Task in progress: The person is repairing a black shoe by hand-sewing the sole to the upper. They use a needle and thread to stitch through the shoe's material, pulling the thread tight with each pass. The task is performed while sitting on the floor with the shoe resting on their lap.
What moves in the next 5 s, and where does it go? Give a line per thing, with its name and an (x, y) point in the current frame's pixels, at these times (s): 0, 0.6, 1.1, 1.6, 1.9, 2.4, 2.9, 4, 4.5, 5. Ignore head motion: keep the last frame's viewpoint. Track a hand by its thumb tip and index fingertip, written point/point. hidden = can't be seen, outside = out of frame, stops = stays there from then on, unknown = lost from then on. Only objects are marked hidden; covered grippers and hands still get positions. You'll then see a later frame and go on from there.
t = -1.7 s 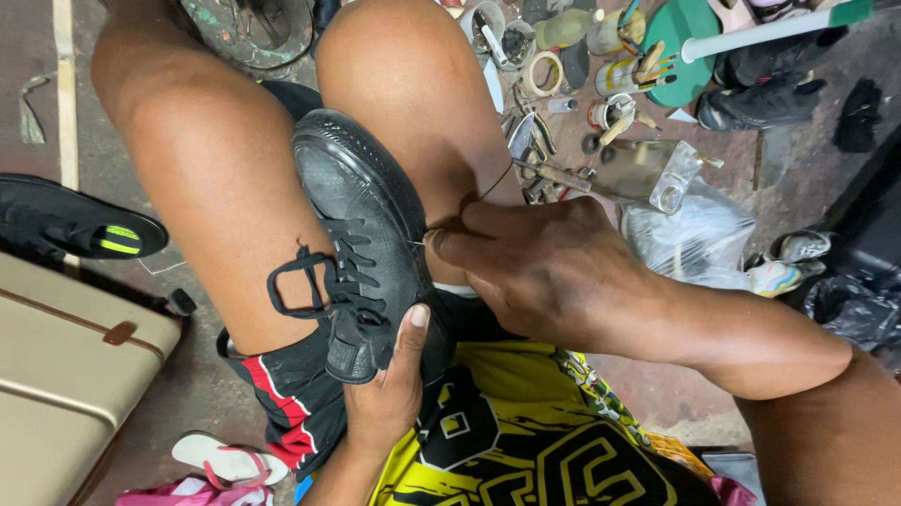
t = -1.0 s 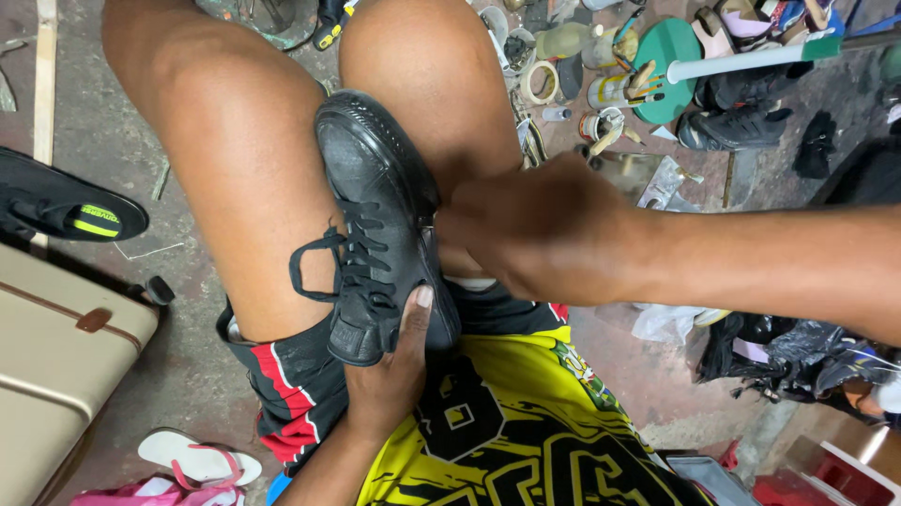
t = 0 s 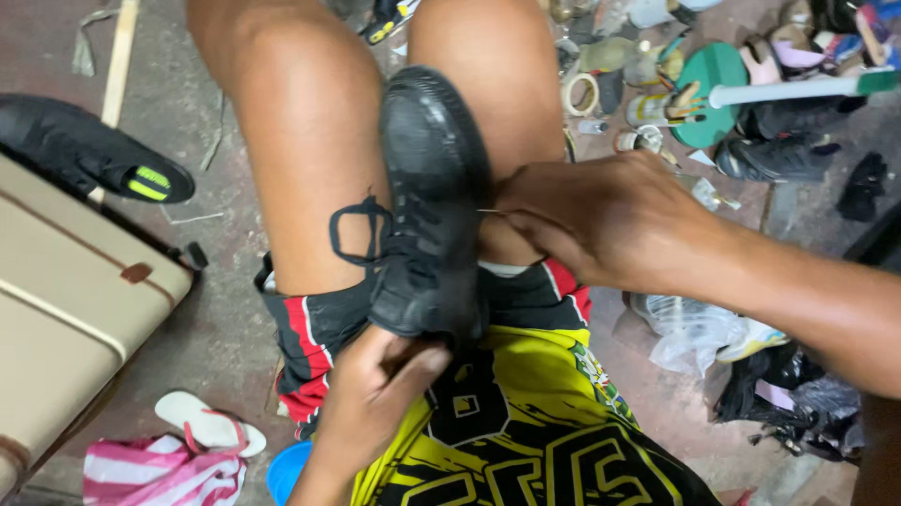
black lace-up sneaker: (429, 205) (460, 211) (435, 215) (440, 210) (477, 228) (495, 230) (467, 233) (422, 216) (420, 229) (421, 216)
wooden-handled sewing awl: (496, 212) (578, 218) (522, 222) (524, 215) (534, 205) (518, 184) hidden hidden hidden hidden
left hand: (419, 348)/(420, 314) (412, 354)/(382, 318) (408, 354)/(427, 355) (446, 290)/(445, 256) (486, 258)/(480, 219) (508, 248)/(499, 214) (468, 251)/(468, 221) (434, 269)/(428, 236) (418, 262)/(422, 234) (434, 265)/(426, 235)
right hand: (519, 223)/(516, 211) (567, 221)/(553, 208) (549, 233)/(529, 214) (548, 226)/(521, 207) (551, 216)/(524, 198) (541, 178)/(521, 174) (543, 201)/(541, 191) (551, 214)/(556, 205) (537, 230)/(540, 217) (561, 250)/(553, 227)

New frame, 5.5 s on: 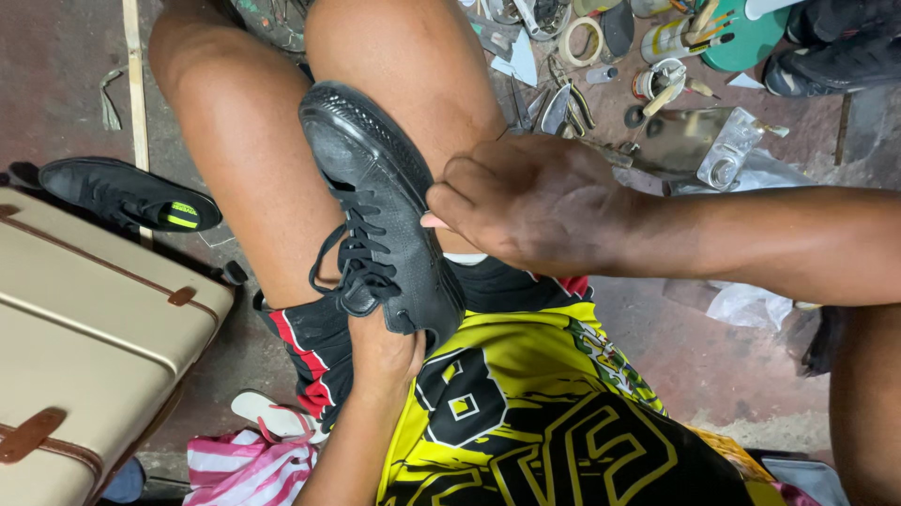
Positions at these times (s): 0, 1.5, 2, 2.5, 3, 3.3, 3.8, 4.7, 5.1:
black lace-up sneaker: (383, 214) (398, 196) (398, 168) (404, 174) (419, 202) (395, 173) (402, 182) (394, 214) (376, 226)
wooden-handled sewing awl: hidden (544, 211) (573, 209) (546, 192) (479, 178) (523, 207) (495, 218) (440, 239) (446, 203)
black sewing thread: hidden (481, 160) (497, 148) (499, 151) (505, 152) (509, 152) (492, 191) (526, 155) (314, 320)
left hand: (407, 269)/(398, 238) (412, 200)/(361, 237) (479, 224)/(461, 197) (474, 217)/(460, 213) (380, 217)/(358, 193) (439, 246)/(417, 169) (475, 251)/(361, 138) (369, 285)/(314, 227) (371, 338)/(332, 314)
right hand: (450, 225)/(469, 208) (554, 234)/(576, 224) (568, 231)/(570, 210) (553, 212)/(573, 197) (478, 209)/(485, 172) (491, 246)/(503, 227) (626, 55)/(622, 45) (479, 235)/(450, 183) (419, 275)/(416, 168)

